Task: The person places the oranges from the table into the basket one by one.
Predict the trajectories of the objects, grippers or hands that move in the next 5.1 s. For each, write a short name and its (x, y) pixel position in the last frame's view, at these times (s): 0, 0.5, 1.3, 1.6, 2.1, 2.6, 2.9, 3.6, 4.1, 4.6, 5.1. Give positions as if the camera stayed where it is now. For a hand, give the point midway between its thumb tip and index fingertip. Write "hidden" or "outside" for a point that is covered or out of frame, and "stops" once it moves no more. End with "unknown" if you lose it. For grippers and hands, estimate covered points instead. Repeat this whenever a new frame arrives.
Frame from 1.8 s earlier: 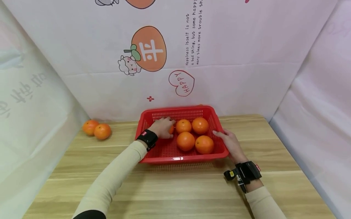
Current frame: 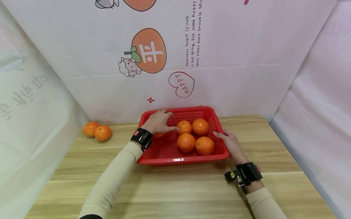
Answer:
orange: (103, 133) (103, 133) (103, 133) (103, 133) (103, 133) (105, 135) (105, 133) (108, 132) (114, 121) (130, 116) (153, 114)
left hand: (179, 123) (173, 113) (141, 104) (123, 114) (113, 124) (118, 134) (117, 134) (117, 133) (125, 123) (141, 117) (164, 116)

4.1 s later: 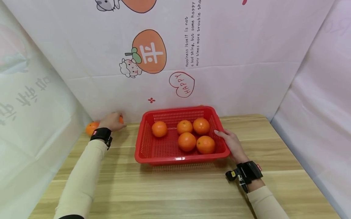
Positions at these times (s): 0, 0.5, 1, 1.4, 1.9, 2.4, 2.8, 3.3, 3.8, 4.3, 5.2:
orange: (116, 120) (131, 116) (153, 114) (167, 115) (173, 126) (171, 133) (169, 140) (168, 142) (168, 143) (167, 143) (164, 146)
left hand: (127, 122) (142, 117) (164, 116) (179, 118) (183, 128) (182, 137) (180, 143) (180, 146) stops

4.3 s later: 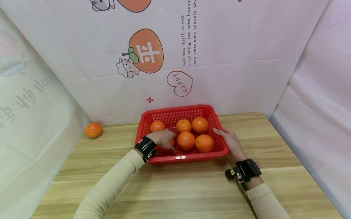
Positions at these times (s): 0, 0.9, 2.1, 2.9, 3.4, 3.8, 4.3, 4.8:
left hand: (180, 147) (181, 146) (180, 131) (160, 115) (137, 115) (123, 118) (102, 125) (101, 127)

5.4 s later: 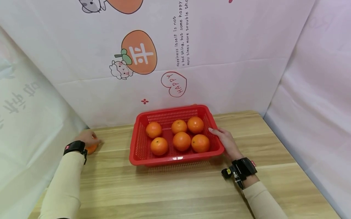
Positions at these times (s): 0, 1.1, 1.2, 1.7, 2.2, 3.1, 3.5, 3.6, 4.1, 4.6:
orange: (89, 145) (89, 147) (88, 147) (87, 148) (92, 148) (121, 132) (129, 132) (132, 132) (145, 131) (156, 129)
left hand: (101, 139) (102, 141) (102, 141) (98, 148) (103, 148) (133, 133) (140, 133) (144, 132) (158, 133) (169, 132)

